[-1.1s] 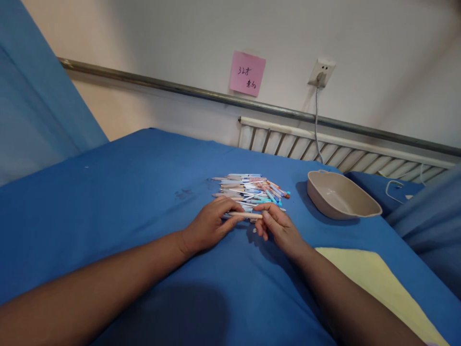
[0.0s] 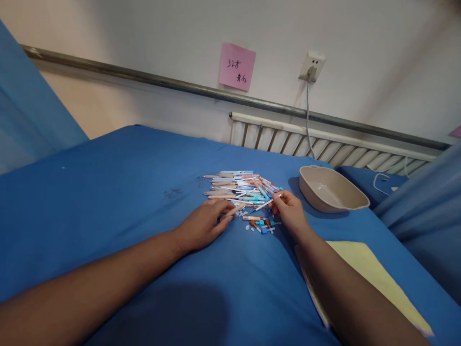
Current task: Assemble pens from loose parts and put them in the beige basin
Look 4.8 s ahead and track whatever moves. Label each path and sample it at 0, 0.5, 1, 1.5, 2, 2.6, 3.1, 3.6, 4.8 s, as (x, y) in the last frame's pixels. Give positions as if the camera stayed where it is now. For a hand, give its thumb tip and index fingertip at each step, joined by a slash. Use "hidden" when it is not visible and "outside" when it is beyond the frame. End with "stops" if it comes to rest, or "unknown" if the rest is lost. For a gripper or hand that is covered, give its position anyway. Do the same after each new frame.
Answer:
peach pen barrel: (235, 210) (236, 211) (234, 213) (234, 213) (227, 205) (226, 209) (222, 206) (221, 210) (221, 211)
white pen refill: (267, 203) (264, 204) (259, 206) (257, 209) (257, 210) (250, 214) (255, 207) (253, 211) (250, 212)
left hand: (233, 217)/(237, 213) (236, 217)/(235, 219) (235, 219)/(235, 219) (233, 218)/(234, 219) (225, 211)/(227, 208) (220, 215)/(224, 213) (220, 211)/(227, 206) (216, 215)/(217, 219) (218, 216)/(216, 220)
right hand: (272, 193)/(273, 200) (269, 195)/(271, 202) (264, 198)/(267, 203) (258, 204)/(261, 207) (257, 207)/(260, 209) (250, 215)/(252, 215) (257, 208)/(259, 208) (254, 212)/(256, 213) (252, 212)/(253, 214)

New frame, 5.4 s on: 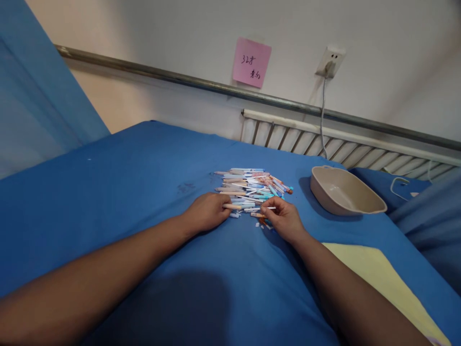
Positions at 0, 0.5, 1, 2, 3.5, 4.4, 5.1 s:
peach pen barrel: (233, 207) (231, 206) (218, 188) (222, 191) (233, 194) (226, 202) (248, 221)
white pen refill: (260, 209) (248, 211) (250, 207) (255, 202) (255, 200) (249, 204) (260, 219)
left hand: (230, 211)/(229, 214) (228, 210)/(227, 214) (226, 193)/(222, 200) (235, 198)/(232, 203) (231, 192)/(232, 203) (234, 203)/(232, 209) (250, 223)/(246, 233)
right hand: (261, 209)/(263, 211) (250, 213)/(249, 214) (250, 208)/(253, 209) (259, 207)/(261, 206) (263, 207)/(259, 206) (263, 209)/(256, 207) (275, 209)/(250, 197)

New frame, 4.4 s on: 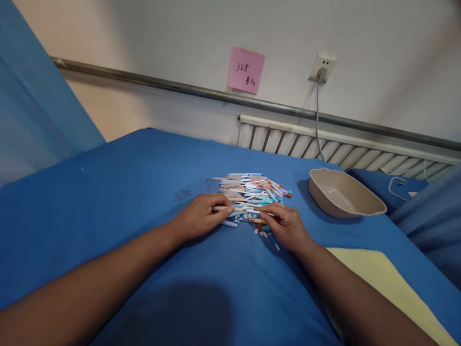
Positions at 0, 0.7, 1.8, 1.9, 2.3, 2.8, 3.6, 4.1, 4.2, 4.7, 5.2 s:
peach pen barrel: (225, 209) (248, 228) (220, 197) (219, 198) (221, 203) (225, 206) (221, 200) (222, 201) stops
white pen refill: (249, 210) (260, 225) (231, 177) (230, 177) (231, 181) (237, 190) (233, 183) (234, 183) (235, 183) (235, 184) (236, 188)
teal pen upper section: hidden hidden hidden hidden hidden hidden hidden (268, 199) (268, 199) (262, 199) (255, 202)
pale blue pen barrel: (229, 224) (229, 224) (229, 224) (229, 224) (231, 225) (264, 208) (266, 215) stops
left hand: (233, 210)/(231, 216) (250, 230)/(246, 241) (225, 192)/(228, 197) (224, 193)/(227, 196) (225, 195)/(230, 200) (231, 202)/(232, 204) (228, 198)/(228, 198) stops
right hand: (263, 215)/(255, 213) (275, 215)/(249, 203) (256, 229)/(246, 223) (247, 243)/(235, 233) (243, 244)/(235, 235) (276, 201)/(273, 206) (270, 204)/(269, 203) (283, 194)/(282, 195) (284, 194)/(283, 195) (273, 201)/(270, 201) (258, 207)/(252, 200)

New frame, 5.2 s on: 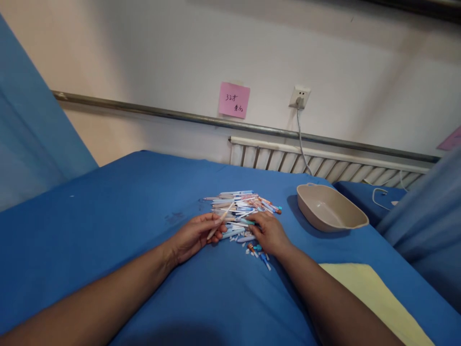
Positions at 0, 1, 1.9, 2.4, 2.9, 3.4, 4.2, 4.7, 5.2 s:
peach pen barrel: (217, 226) (230, 228) (232, 233) (231, 235) (225, 240) (229, 235) (233, 236) (234, 237) (228, 241)
white pen refill: (228, 210) (244, 222) hidden hidden hidden hidden hidden hidden hidden
teal pen upper section: (248, 222) (258, 221) (253, 228) (254, 229) (251, 238) stops
left hand: (223, 221)/(222, 224) (231, 230)/(228, 233) (234, 237)/(231, 236) (234, 237)/(231, 241) (236, 242)/(234, 241) (233, 233)/(231, 227) (232, 230)/(231, 233) (233, 231)/(232, 240) (237, 244)/(236, 244)
right hand: (251, 227)/(245, 220) (264, 215)/(261, 223) (252, 232)/(253, 226) (251, 235)/(251, 232) (247, 241)/(244, 238) (249, 240)/(246, 237) (249, 239)/(246, 237) (248, 240)/(245, 239) (247, 244)/(245, 243)

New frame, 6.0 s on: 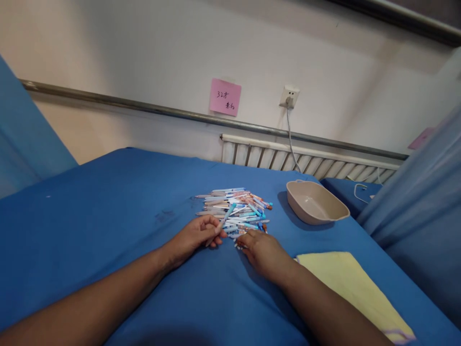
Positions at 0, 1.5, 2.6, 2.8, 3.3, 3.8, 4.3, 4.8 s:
peach pen barrel: (218, 228) (226, 235) (226, 236) (227, 235) (226, 235) (228, 237) (227, 237) (227, 230)
teal pen upper section: (230, 210) (243, 227) (243, 229) (243, 227) (242, 228) (244, 233) (245, 233) (241, 220)
left hand: (225, 228)/(221, 230) (229, 238)/(224, 238) (229, 239)/(226, 241) (227, 237)/(226, 241) (228, 237)/(225, 240) (229, 240)/(225, 241) (229, 240)/(226, 241) (226, 231)/(226, 234)
right hand: (246, 249)/(237, 246) (255, 220)/(257, 213) (254, 224)/(257, 216) (252, 224)/(254, 217) (254, 222)/(255, 225) (254, 221)/(259, 237) (259, 222)/(252, 241) (285, 209)/(285, 204)

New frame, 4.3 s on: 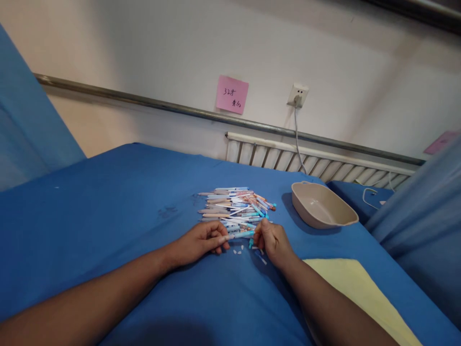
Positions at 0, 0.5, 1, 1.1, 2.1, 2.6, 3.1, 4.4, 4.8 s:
peach pen barrel: (228, 236) (228, 229) (231, 227) (232, 226) (324, 210) (316, 222) (315, 229) stops
teal pen upper section: (246, 234) (243, 220) (245, 218) (247, 217) (338, 209) (326, 223) (329, 229) stops
brown pen topper: hidden hidden hidden hidden (349, 209) (335, 223) (339, 229) stops
beige basin: (323, 206) (323, 206) (325, 217) (327, 218) (330, 223) stops
left hand: (230, 240)/(227, 240) (227, 230)/(227, 233) (229, 230)/(228, 237) (230, 230)/(229, 235) (321, 213)/(316, 212) (309, 228)/(306, 224) (318, 216)/(317, 213) (222, 241)/(228, 233) (223, 244)/(223, 243)
right hand: (261, 223)/(254, 241) (289, 210)/(289, 205) (309, 234)/(310, 239) (308, 237)/(308, 242) unknown

